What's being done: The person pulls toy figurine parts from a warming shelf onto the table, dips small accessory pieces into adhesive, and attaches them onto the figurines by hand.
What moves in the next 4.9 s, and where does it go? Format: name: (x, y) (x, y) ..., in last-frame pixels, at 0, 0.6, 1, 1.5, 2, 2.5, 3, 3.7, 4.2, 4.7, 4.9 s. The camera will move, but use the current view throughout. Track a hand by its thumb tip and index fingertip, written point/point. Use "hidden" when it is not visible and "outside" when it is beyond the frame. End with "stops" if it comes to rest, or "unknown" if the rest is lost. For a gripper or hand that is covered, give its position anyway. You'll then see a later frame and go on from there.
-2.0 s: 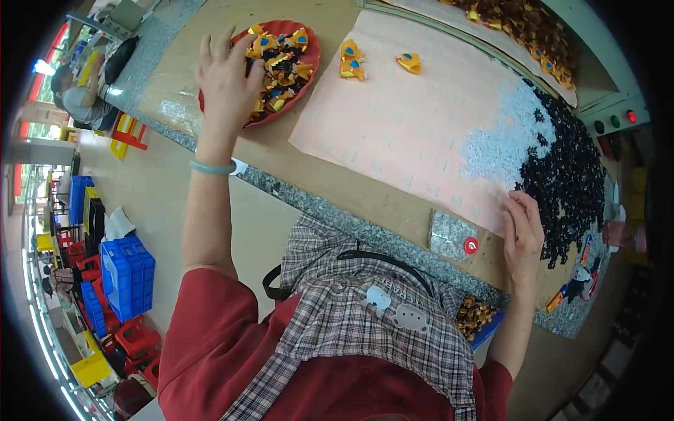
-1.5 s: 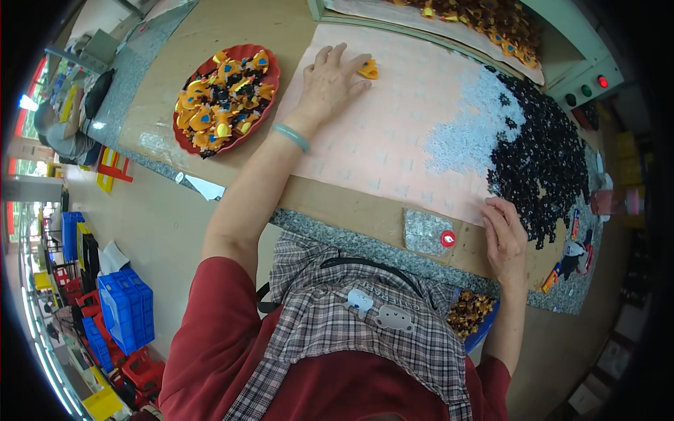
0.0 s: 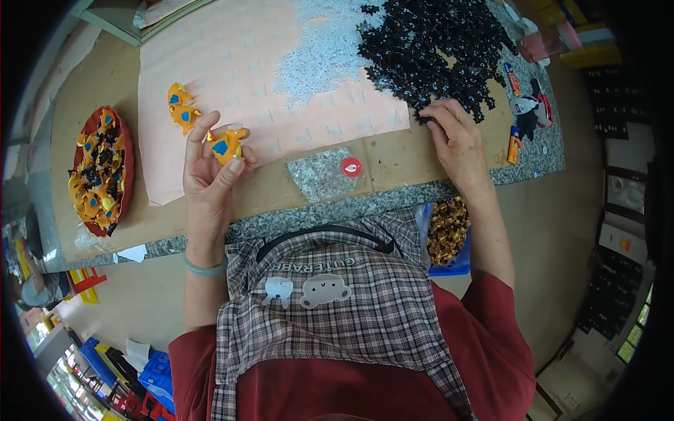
orange dragon figurine: (225, 145) (252, 156) (292, 173) (302, 163) (346, 157) (323, 145) (325, 155) (324, 160) (295, 153) (295, 156) (294, 161)
black spiky crown piece: (423, 117) (429, 120) (431, 117) (443, 123) (379, 146) (350, 125) (353, 128) (347, 142) (388, 144) (378, 156) (373, 159)
left hand: (243, 159)/(222, 115) (256, 170)/(255, 125) (283, 165)/(303, 155) (321, 160)/(329, 160) (363, 147)/(366, 157) (334, 123)/(350, 145) (337, 134)/(351, 148) (350, 157)/(346, 156) (295, 145)/(319, 124) (293, 152)/(315, 126) (296, 160)/(319, 131)
right hand: (433, 121)/(429, 110) (434, 129)/(441, 118) (437, 118)/(441, 107) (439, 128)/(443, 116) (386, 150)/(385, 134) (426, 92)/(419, 85) (360, 139)/(348, 117) (357, 142)/(345, 128) (393, 143)/(385, 134) (377, 160)/(368, 151) (373, 162)/(366, 154)

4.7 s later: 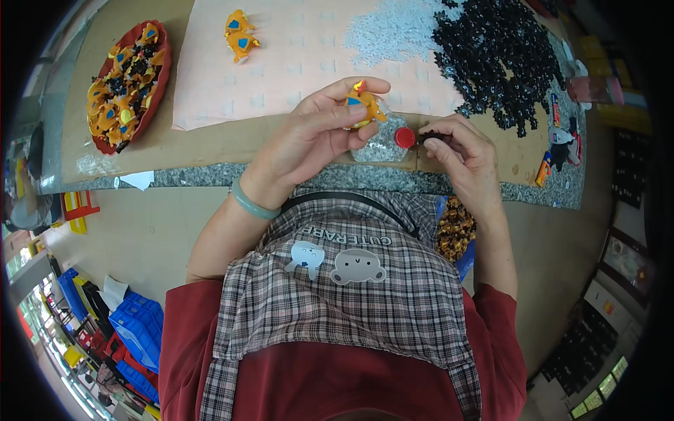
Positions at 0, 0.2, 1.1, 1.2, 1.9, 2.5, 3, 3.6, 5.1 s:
orange dragon figurine: (361, 107) (361, 111) (366, 121) (364, 125) (363, 137) (360, 126) (351, 127) (83, 108) hidden
black spiky crown piece: (432, 137) (427, 137) (444, 129) (446, 130) (393, 148) (383, 153) (369, 155) (96, 78) hidden
black spiky crown piece: hidden hidden hidden hidden hidden hidden hidden (463, 112) (462, 136)
left hand: (361, 103)/(383, 87) (362, 112)/(388, 93) (373, 99)/(390, 106) (378, 101)/(389, 115) (386, 108)/(385, 132) (388, 116)/(381, 132) (380, 120)/(374, 134) (89, 97)/(88, 87) (259, 49)/(252, 35)
right hand: (430, 140)/(423, 129) (426, 141)/(421, 131) (439, 136)/(435, 125) (444, 135)/(440, 121) (383, 155)/(387, 137) (381, 163)/(390, 146) (376, 165)/(375, 147) (465, 118)/(468, 110) (463, 138)/(468, 128)

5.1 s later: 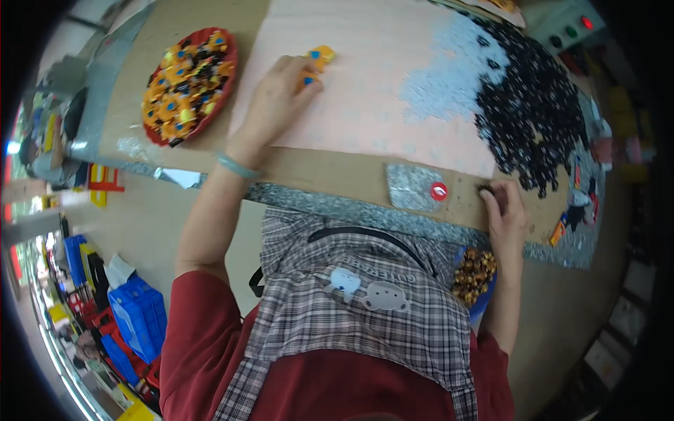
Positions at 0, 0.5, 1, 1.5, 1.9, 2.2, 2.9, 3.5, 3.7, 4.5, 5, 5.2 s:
orange dragon figurine: (309, 78) (324, 124) (374, 162) (379, 167) (387, 175) (388, 179) (388, 193) (382, 185) (383, 186) (337, 136) hidden hidden
black spiky crown piece: (487, 191) (479, 185) (463, 188) (454, 191) (448, 193) (455, 193) (418, 201) (407, 208) (403, 211) (351, 143) hidden hidden
left hand: (318, 84)/(314, 69) (316, 101)/(335, 103) (377, 162)/(401, 147) (386, 173)/(401, 158) (382, 176)/(409, 159) (386, 176)/(412, 163) (406, 167)/(410, 187) (405, 170)/(403, 186) (406, 174)/(400, 189) (333, 124)/(339, 125) (162, 73)/(141, 56) (276, 68)/(279, 46)
right hand: (487, 193)/(493, 183) (479, 191)/(476, 178) (460, 192)/(459, 184) (454, 194)/(451, 185) (452, 196)/(448, 186) (455, 193)/(452, 184) (414, 206)/(416, 192) (402, 213)/(410, 196) (402, 218)/(410, 203) (438, 200)/(443, 185) (504, 166)/(512, 156) (505, 173)/(512, 170)

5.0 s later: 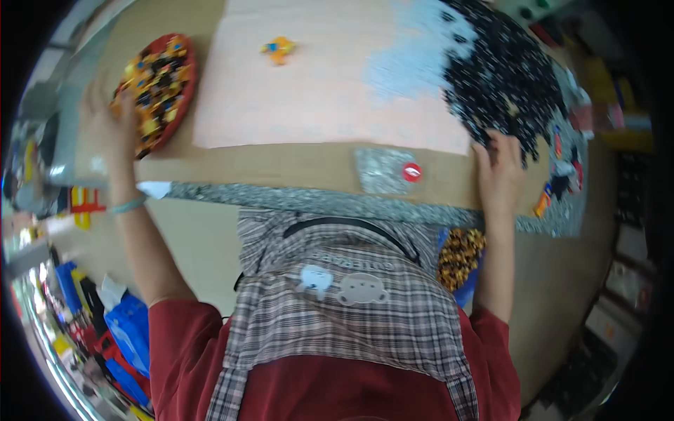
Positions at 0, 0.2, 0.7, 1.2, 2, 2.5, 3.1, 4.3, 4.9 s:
orange dragon figurine: (278, 48) (278, 48) (298, 72) (338, 156) (350, 166) (365, 165) (366, 186) (364, 171) (121, 84)
black spiky crown piece: hidden (483, 148) (459, 165) (427, 172) (434, 175) (445, 175) (391, 193) (379, 200) hidden
left hand: (125, 85)/(104, 71) (235, 66)/(237, 43) (300, 72)/(298, 58) (336, 137)/(356, 133) (346, 146)/(367, 148) (368, 158)/(393, 157) (378, 152)/(385, 179) (384, 163)/(375, 177) (127, 85)/(118, 74)
right hand: (482, 144)/(490, 133) (483, 150)/(491, 147) (460, 167)/(458, 159) (432, 175)/(427, 164) (435, 177)/(434, 168) (443, 176)/(436, 167) (385, 200)/(388, 184) (381, 205)/(383, 190) (416, 163)/(413, 138)

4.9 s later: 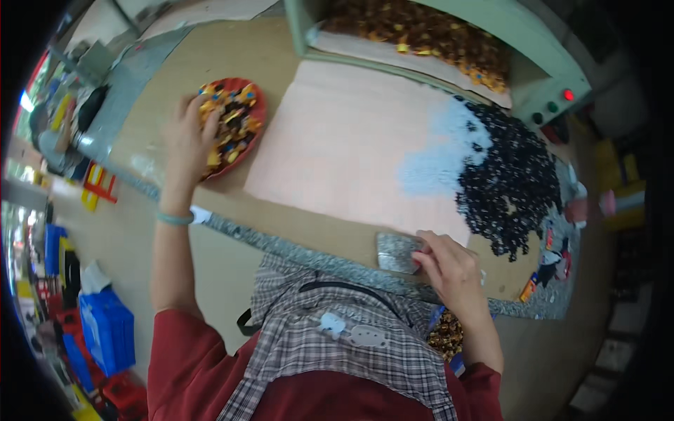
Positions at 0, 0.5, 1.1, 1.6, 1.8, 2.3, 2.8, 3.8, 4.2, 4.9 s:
heap of orange dragon figurines: (405, 29) (405, 29) (405, 29) (387, 42) (392, 44) (387, 52) (382, 75) (385, 112) stops
left hand: (212, 112)/(207, 97) (370, 61)/(364, 39) (375, 60)/(364, 33) (372, 60)/(351, 26) (372, 55)/(354, 22) (370, 17)/(351, 3) (380, 25)/(369, 17) (369, 71)/(366, 64) stops
right hand: (428, 251)/(429, 232) (461, 103)/(467, 89) (449, 22)/(469, 21) (390, 21)/(405, 18) (425, 22)/(431, 23) (408, 27)/(423, 25) (392, 36)/(406, 33) (482, 56)/(492, 54) (428, 45)/(446, 31) (424, 94)/(429, 85)

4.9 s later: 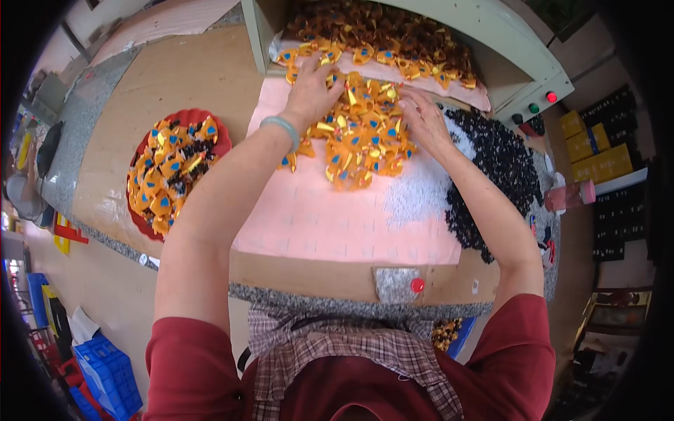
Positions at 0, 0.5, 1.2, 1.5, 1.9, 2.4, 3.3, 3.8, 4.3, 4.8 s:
heap of orange dragon figurines: (358, 132) (333, 165) (341, 138) (366, 156) (347, 136) (366, 149) (354, 170) stops
orange dragon figurine: hidden hidden hidden hidden hidden hidden (341, 174) (347, 218) (360, 248) (379, 256)
small white star piece: hidden hidden hidden hidden hidden hidden hidden (412, 231) (413, 228) (416, 245)
left hand: (341, 81)/(335, 68) (346, 100)/(339, 74) (360, 170)/(380, 150) (327, 170)/(322, 124) (339, 172)/(317, 121) (340, 165)/(339, 130) (342, 187)/(341, 157) (357, 233)/(355, 192) (371, 265)/(377, 230) (382, 264)/(389, 235)
right hand: (400, 102)/(403, 90) (366, 104)/(373, 89) (455, 213)/(449, 203) (449, 230)/(449, 215) (370, 177)/(381, 128) (419, 166)/(424, 131) (417, 238)/(415, 229) (417, 237)/(414, 230) (417, 229)/(414, 226) (423, 244)/(414, 243)

